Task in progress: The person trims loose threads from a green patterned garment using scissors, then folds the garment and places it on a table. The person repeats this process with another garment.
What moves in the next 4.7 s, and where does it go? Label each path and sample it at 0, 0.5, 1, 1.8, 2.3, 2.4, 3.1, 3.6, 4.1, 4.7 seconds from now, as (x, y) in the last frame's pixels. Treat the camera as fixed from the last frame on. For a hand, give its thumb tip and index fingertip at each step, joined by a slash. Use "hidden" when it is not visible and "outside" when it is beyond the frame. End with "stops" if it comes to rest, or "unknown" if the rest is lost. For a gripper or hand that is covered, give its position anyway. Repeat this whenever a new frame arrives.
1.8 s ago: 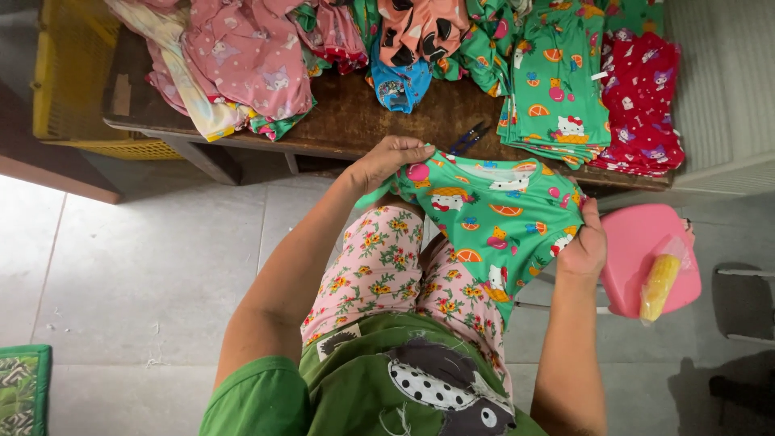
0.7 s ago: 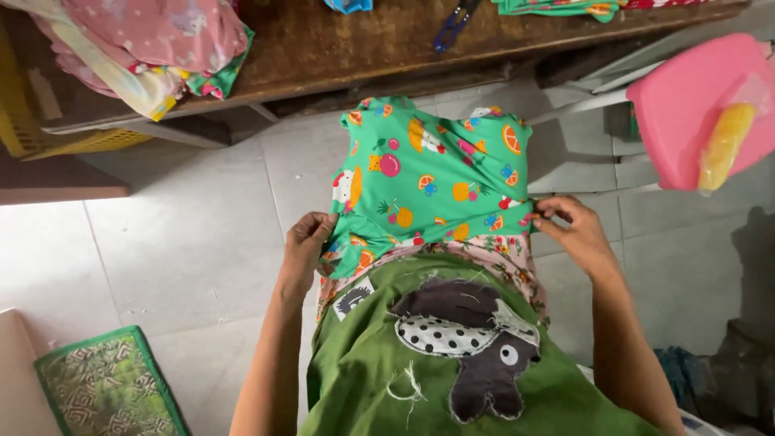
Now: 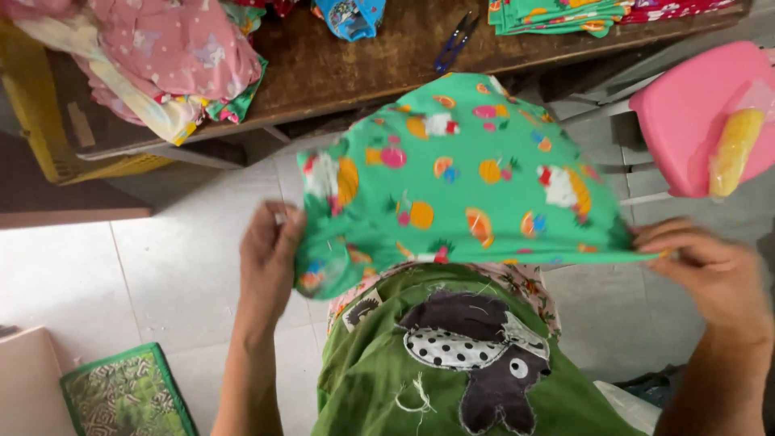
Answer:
green fruit-print shirt: (454, 188) (446, 200) (439, 197) (397, 197) (429, 190) (430, 192) (438, 182) (447, 183) stops
left hand: (299, 216)/(297, 223) (438, 192)/(433, 159) (352, 183)/(352, 182) (307, 210)/(308, 177) (337, 157)/(336, 147) (330, 157)/(333, 150) (334, 124)/(340, 119) (353, 124)/(353, 120) (355, 139)/(353, 123) (353, 119)/(351, 112)
right hand: (648, 259)/(646, 247) (472, 202)/(487, 165) (534, 168)/(537, 166) (364, 234)/(353, 214) (432, 145)/(432, 146) (408, 162)/(416, 147) (446, 130)/(450, 133) (463, 123)/(466, 124) (450, 138)/(456, 132) (458, 120)/(461, 130)

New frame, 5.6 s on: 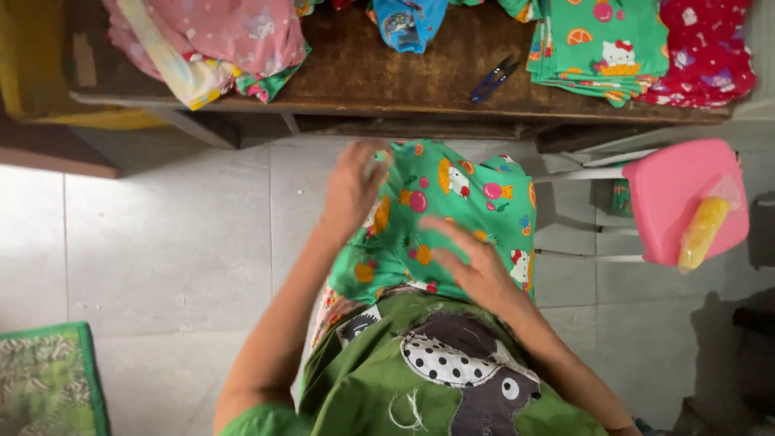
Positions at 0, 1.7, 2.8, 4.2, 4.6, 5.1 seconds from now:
green fruit-print shirt: (436, 224) (600, 289) (600, 289) (600, 289) (600, 289) (550, 280)
green fruit-print shorts: (602, 39) outside (607, 177) (497, 224) (505, 228) (507, 226)
left hand: (390, 168)/(389, 154) (397, 229)/(382, 213) (674, 151)/(667, 133) (451, 214)/(429, 201) (437, 217)/(428, 217) (405, 288)/(422, 273)
right hand: (431, 256)/(427, 223) (684, 53)/(685, 59) (636, 192)/(580, 160) (563, 243)/(563, 247) (567, 254)/(578, 253) (550, 335)/(553, 319)

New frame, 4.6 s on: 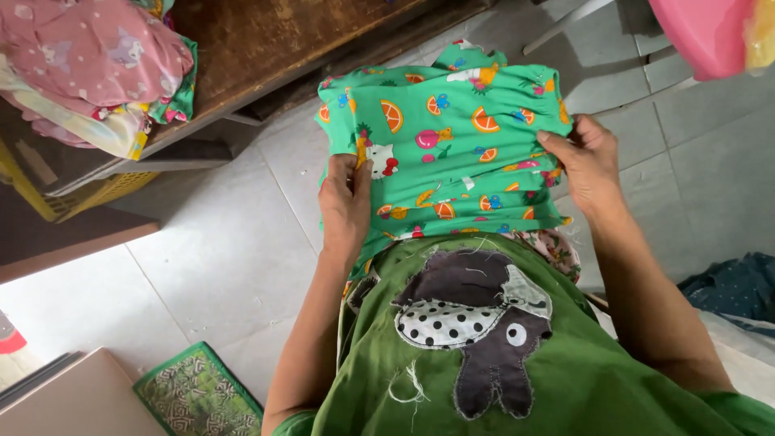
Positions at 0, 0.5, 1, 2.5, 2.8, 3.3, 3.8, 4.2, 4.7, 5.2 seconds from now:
green fruit-print shirt: (466, 228) (438, 216) (438, 116) (428, 125) (440, 131) (429, 142) (397, 182) (351, 219) (247, 232) (310, 186)
green fruit-print shorts: (448, 143) (441, 144) (432, 103) (431, 132) (438, 132) hidden hidden hidden hidden hidden
left hand: (366, 166)/(358, 170) (357, 253)/(364, 234) (317, 141)/(318, 130) (304, 110)/(297, 109) (323, 80)/(323, 88) (305, 178)/(317, 181) (491, 187)/(456, 119) (455, 173)/(435, 123) (287, 182)/(292, 155) (319, 156)/(276, 123)
right hand: (541, 136)/(555, 130) (551, 232)/(547, 216) (588, 113)/(586, 104) (546, 67)/(538, 83) (505, 66)/(511, 62) (597, 135)/(597, 137) (539, 119)/(538, 134) (519, 134)/(522, 114) (379, 134)/(383, 113) (368, 169)/(373, 143)

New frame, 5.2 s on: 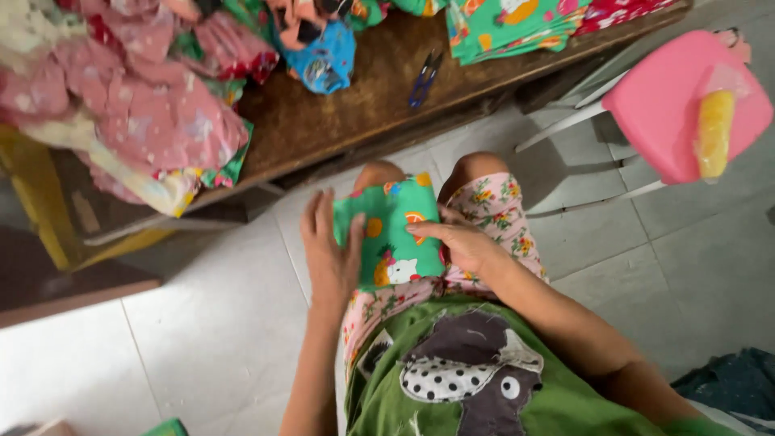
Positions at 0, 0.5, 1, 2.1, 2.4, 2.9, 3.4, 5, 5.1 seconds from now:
green fruit-print shirt: (390, 234) (430, 186) (474, 130) outside outside outside outside outside outside
left hand: (361, 220)/(330, 190) (390, 185)/(429, 180) (437, 116)/(474, 109) outside outside outside outside outside outside
right hand: (401, 233)/(404, 213) (453, 264)/(437, 253) (525, 142)/(515, 133) outside outside outside outside outside unknown

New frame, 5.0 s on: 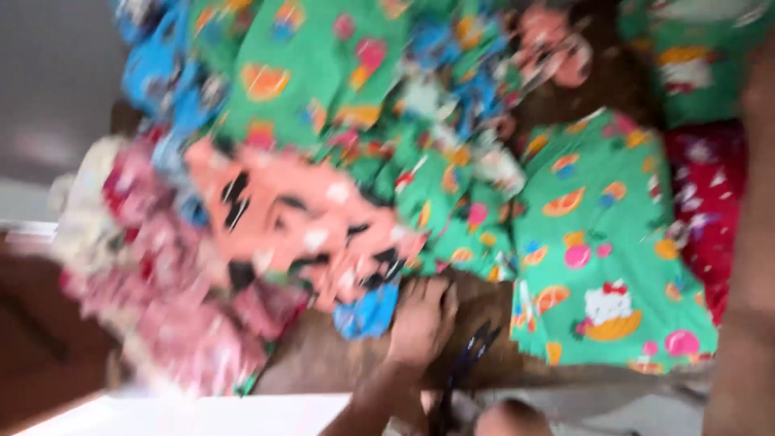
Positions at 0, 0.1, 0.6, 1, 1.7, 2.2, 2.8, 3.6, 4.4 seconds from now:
second green fruit-print shirt: (436, 188) (436, 188) (436, 188) (436, 188) (436, 188) (433, 182) outside outside outside
left hand: (453, 292)/(447, 292) (449, 299)/(441, 300) (447, 335)/(441, 336) (361, 419)/(353, 405) (235, 373)/(172, 375) (440, 331)/(381, 279) unknown

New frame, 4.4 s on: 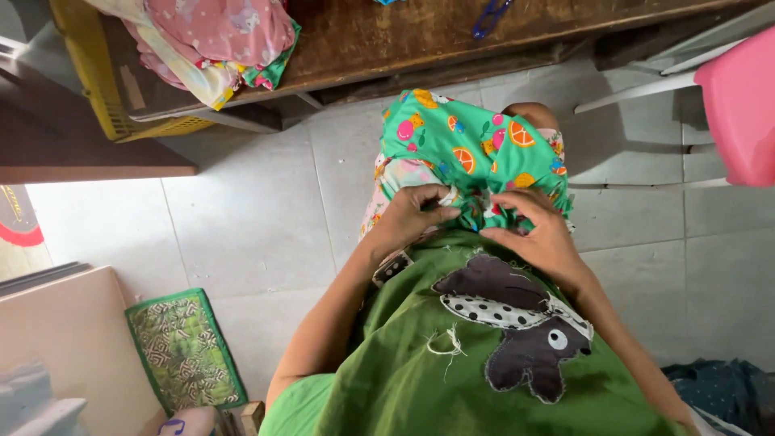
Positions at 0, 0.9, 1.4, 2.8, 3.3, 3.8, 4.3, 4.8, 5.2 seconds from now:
second green fruit-print shirt: (475, 157) (452, 167) (451, 163) (458, 157) (458, 153) stops
blue thread snips: (490, 17) (495, 8) (499, 27) (459, 221) (461, 207) (478, 209) (468, 225) (462, 223) (483, 209)
left hand: (459, 215)/(455, 204) (344, 201)/(348, 204) (367, 215)/(367, 199) (396, 212)/(397, 210) (384, 206)/(381, 200) (401, 209)/(390, 193) (393, 200)/(381, 188) (400, 204)/(388, 188) (396, 200)/(392, 189)
right hand: (485, 234)/(493, 198) (461, 23)/(476, 24) (461, 37)/(474, 38) (399, 224)/(399, 215) (425, 213)/(429, 218) (418, 225)/(425, 199) (430, 233)/(438, 217) (420, 229)/(438, 212) (433, 217)/(449, 211)

